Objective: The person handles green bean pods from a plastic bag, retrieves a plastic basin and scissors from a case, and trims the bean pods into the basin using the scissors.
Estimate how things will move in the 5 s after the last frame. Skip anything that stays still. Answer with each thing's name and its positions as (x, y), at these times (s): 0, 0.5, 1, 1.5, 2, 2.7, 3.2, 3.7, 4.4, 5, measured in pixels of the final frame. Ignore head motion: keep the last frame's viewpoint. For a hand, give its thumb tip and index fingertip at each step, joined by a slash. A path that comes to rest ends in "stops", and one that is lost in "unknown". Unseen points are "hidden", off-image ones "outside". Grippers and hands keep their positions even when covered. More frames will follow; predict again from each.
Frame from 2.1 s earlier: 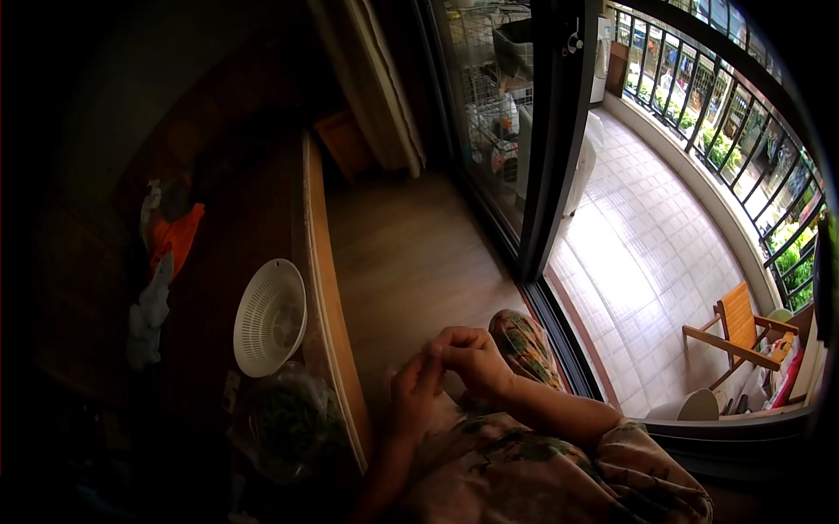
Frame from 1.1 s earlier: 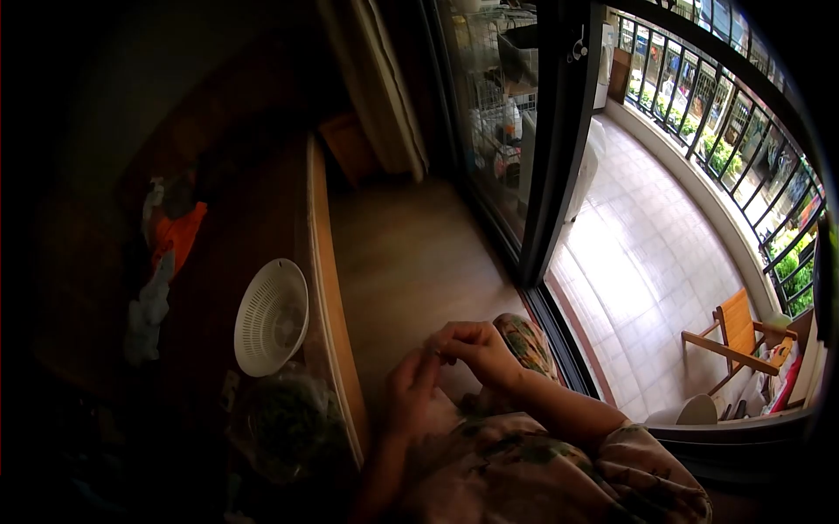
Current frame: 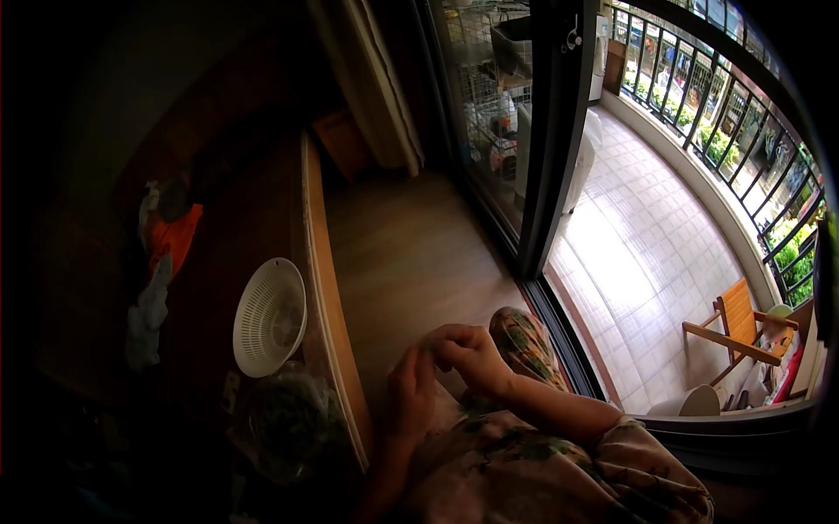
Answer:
left hand: (425, 355)/(432, 352) (430, 354)/(439, 359) (417, 358)/(425, 362) (406, 357)/(429, 372) (418, 361)/(431, 373) (426, 369)/(435, 381) (427, 366)/(433, 376) (430, 367)/(437, 373) (432, 368)/(439, 369) (454, 360)/(456, 358)
right hand: (437, 345)/(427, 348) (442, 346)/(431, 348) (430, 356)/(425, 361) (427, 354)/(422, 358) (424, 357)/(423, 365) (427, 358)/(427, 362) (427, 363)/(427, 365) (426, 366)/(427, 368) (438, 356)/(437, 361) (463, 354)/(459, 353)

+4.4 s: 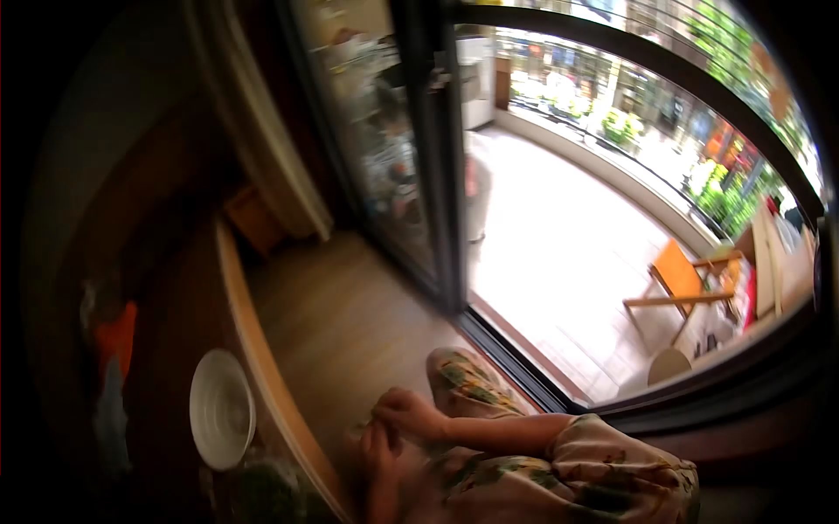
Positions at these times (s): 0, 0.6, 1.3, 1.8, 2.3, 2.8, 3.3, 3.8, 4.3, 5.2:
green bean pod: hidden hidden hidden hidden hidden (408, 396) (399, 394) (390, 400) (383, 403) (387, 417)
left hand: (378, 426)/(385, 425) (395, 414)/(398, 411) (399, 396)/(401, 395) (408, 392)/(414, 400) (413, 398)/(412, 398) (395, 398)/(411, 406) (395, 403)/(405, 408) (392, 412)/(399, 415) (386, 415)/(394, 411) (391, 419)/(400, 424)
right hand: (378, 415)/(379, 419) (400, 407)/(397, 406) (413, 387)/(410, 390) (414, 381)/(412, 385) (407, 383)/(406, 386) (412, 384)/(408, 390) (404, 393)/(405, 397) (399, 401)/(400, 406) (396, 408)/(397, 407) (392, 416)/(393, 413)

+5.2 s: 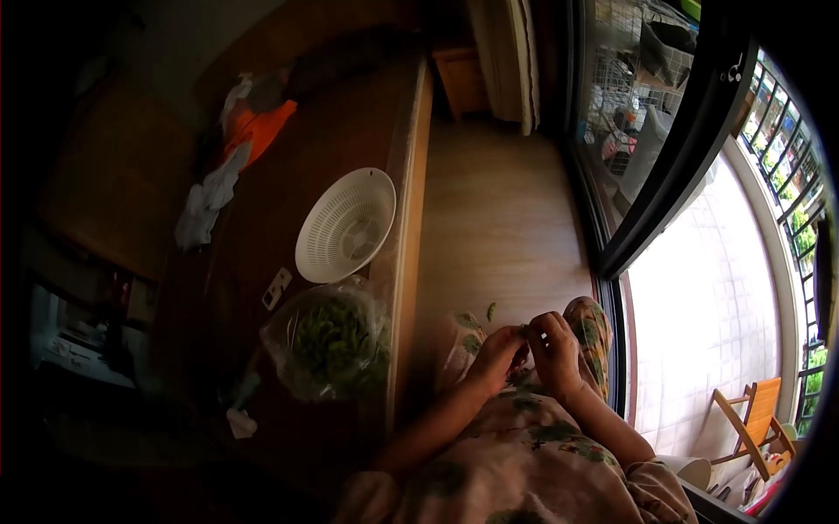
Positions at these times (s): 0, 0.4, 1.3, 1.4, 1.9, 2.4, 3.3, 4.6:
left hand: (523, 333)/(528, 342) (521, 338)/(525, 346) (515, 335)/(519, 332) (517, 333)/(522, 328) (522, 332)/(528, 322) stops

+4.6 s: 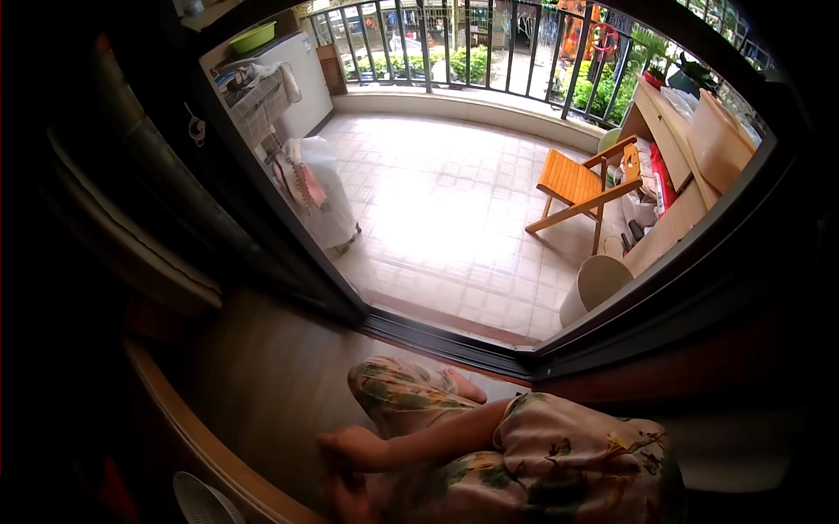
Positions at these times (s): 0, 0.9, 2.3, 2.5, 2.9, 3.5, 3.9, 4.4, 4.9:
green bean pod: hidden (322, 449) (363, 432) (362, 429) (361, 443) (357, 452) hidden hidden hidden
left hand: (330, 466)/(331, 455) (286, 507)/(280, 494) (362, 491)/(363, 483) (363, 490)/(364, 480) (364, 488)/(364, 478) (362, 492)/(363, 481) (366, 486)/(369, 479) (369, 437)/(376, 431) (390, 385)/(398, 372)
right hand: (329, 456)/(330, 450) (323, 443)/(329, 447) (360, 431)/(363, 432) (360, 426)/(363, 428) (359, 438)/(362, 439) (350, 449)/(347, 442) (358, 437)/(347, 428) (480, 317)/(469, 318) (555, 329)/(558, 332)

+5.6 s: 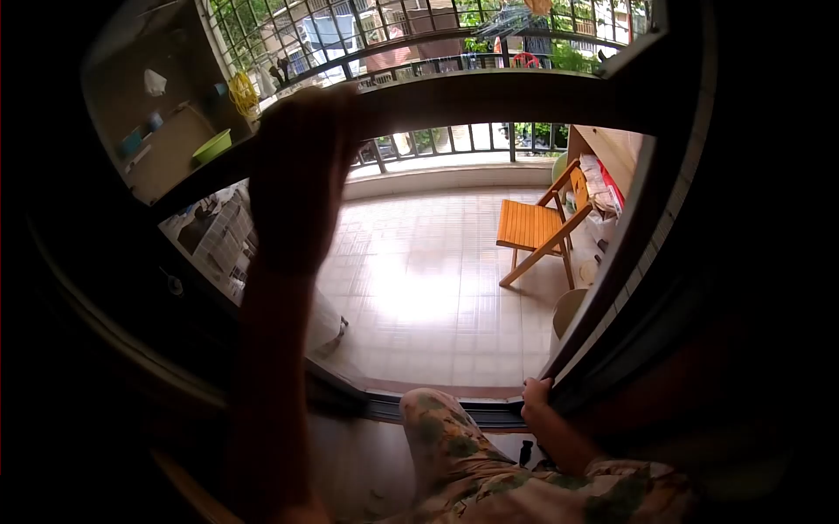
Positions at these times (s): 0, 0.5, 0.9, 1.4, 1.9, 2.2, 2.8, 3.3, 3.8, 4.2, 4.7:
dark-framed sliding screen door: (404, 105) (217, 173) (233, 265) (209, 233) (182, 192) stops
orange plastic basin: hidden (650, 127) (650, 127) (650, 127) (635, 121) (555, 132) (422, 278) (447, 303) (442, 289) (434, 285) (446, 283)
gray basket of clothespins: hidden hidden hidden hidden hidden (551, 115) (425, 290) (442, 308) (442, 293) (436, 284) (435, 270)
left hand: (353, 135)/(349, 86) (195, 204)/(174, 173) (256, 231)/(228, 223) unknown
right hand: (526, 382)/(539, 378) (436, 381)/(442, 368) (394, 354)/(386, 345) unknown

